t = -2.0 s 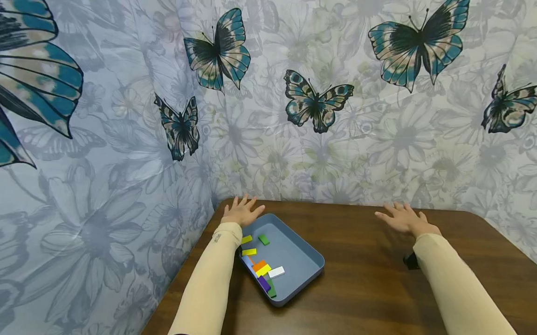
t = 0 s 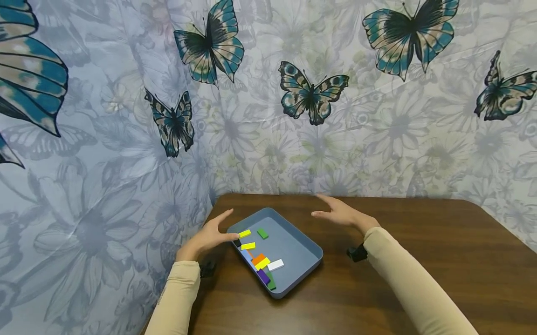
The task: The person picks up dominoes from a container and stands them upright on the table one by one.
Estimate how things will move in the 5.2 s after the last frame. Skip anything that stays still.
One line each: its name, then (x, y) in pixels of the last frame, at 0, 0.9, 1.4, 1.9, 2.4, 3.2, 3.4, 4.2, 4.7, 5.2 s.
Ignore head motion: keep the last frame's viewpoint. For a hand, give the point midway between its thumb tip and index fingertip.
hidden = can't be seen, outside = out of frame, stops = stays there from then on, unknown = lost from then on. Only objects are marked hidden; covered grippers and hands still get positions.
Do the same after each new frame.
white domino: (275, 265) (275, 265) (275, 265) (275, 265) (275, 265) (273, 264) (273, 264) (275, 242) (295, 225) (324, 217)
left hand: (235, 222) (242, 238) stops
right hand: (315, 204) (279, 238) (276, 254) (278, 258) (277, 263) (278, 266) (277, 267) (278, 243) (296, 223) (326, 213)

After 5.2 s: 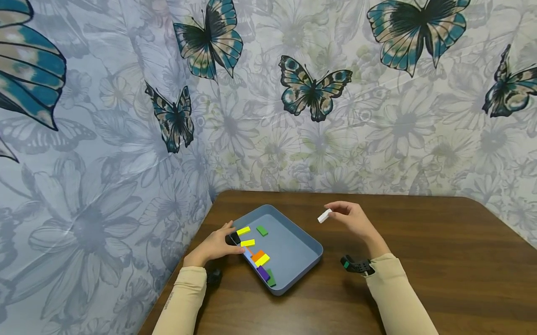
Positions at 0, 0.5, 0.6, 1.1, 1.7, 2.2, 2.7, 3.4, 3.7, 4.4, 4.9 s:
white domino: (325, 216) (334, 223) (335, 225) (339, 234) stops
right hand: (327, 212) (334, 219) (335, 222) (337, 230) (337, 231) (329, 212) (279, 214) (256, 244) (256, 249) (257, 255) (259, 255)

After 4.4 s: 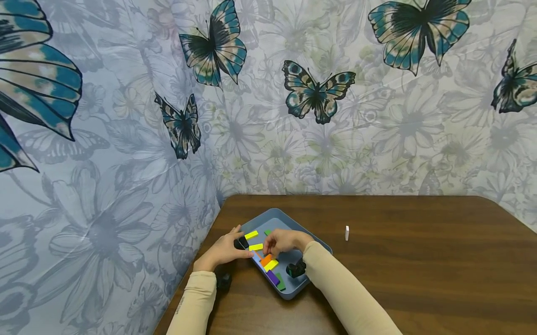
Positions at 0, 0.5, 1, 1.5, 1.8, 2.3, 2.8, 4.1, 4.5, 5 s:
orange domino: (266, 260) (268, 259) (268, 259) (267, 259) (268, 258) (272, 245) (282, 240) (346, 215) (357, 218) (356, 227)
right hand: (268, 259) (270, 259) (271, 260) (270, 260) (272, 258) (274, 245) (284, 238) (346, 212) (357, 214) (357, 222)

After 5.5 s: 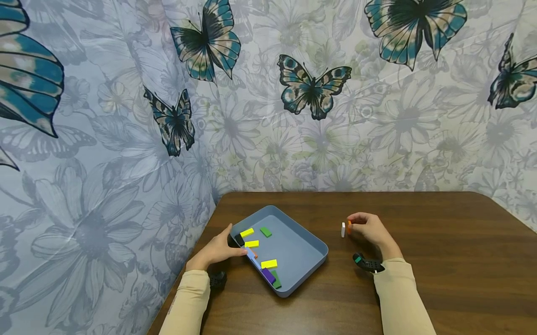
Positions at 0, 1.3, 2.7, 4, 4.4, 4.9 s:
right hand: (349, 225) (341, 209) (264, 234) (263, 238) (266, 239) (269, 238)

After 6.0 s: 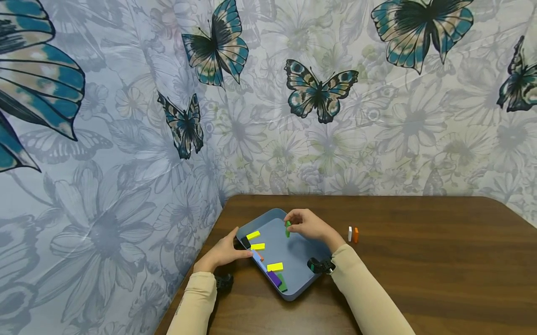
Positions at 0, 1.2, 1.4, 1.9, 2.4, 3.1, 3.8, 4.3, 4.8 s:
green domino: (288, 229) (349, 213) (358, 215) (363, 226) (361, 233) stops
right hand: (285, 229) (349, 210) (358, 212) (363, 222) (361, 231) (361, 229) (361, 233) (364, 230) (363, 217)

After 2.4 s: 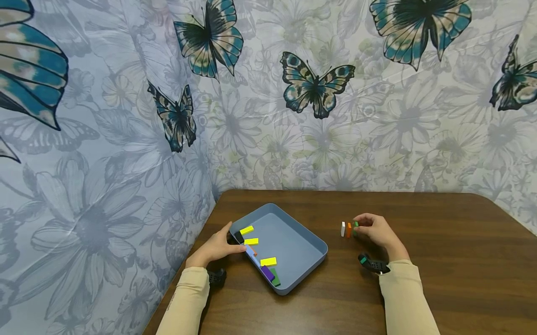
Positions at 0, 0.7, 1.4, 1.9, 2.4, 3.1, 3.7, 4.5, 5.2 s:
right hand: (355, 227) (355, 225) (355, 229) (358, 227) (358, 213) (308, 213) (269, 236) (268, 261) (271, 266)

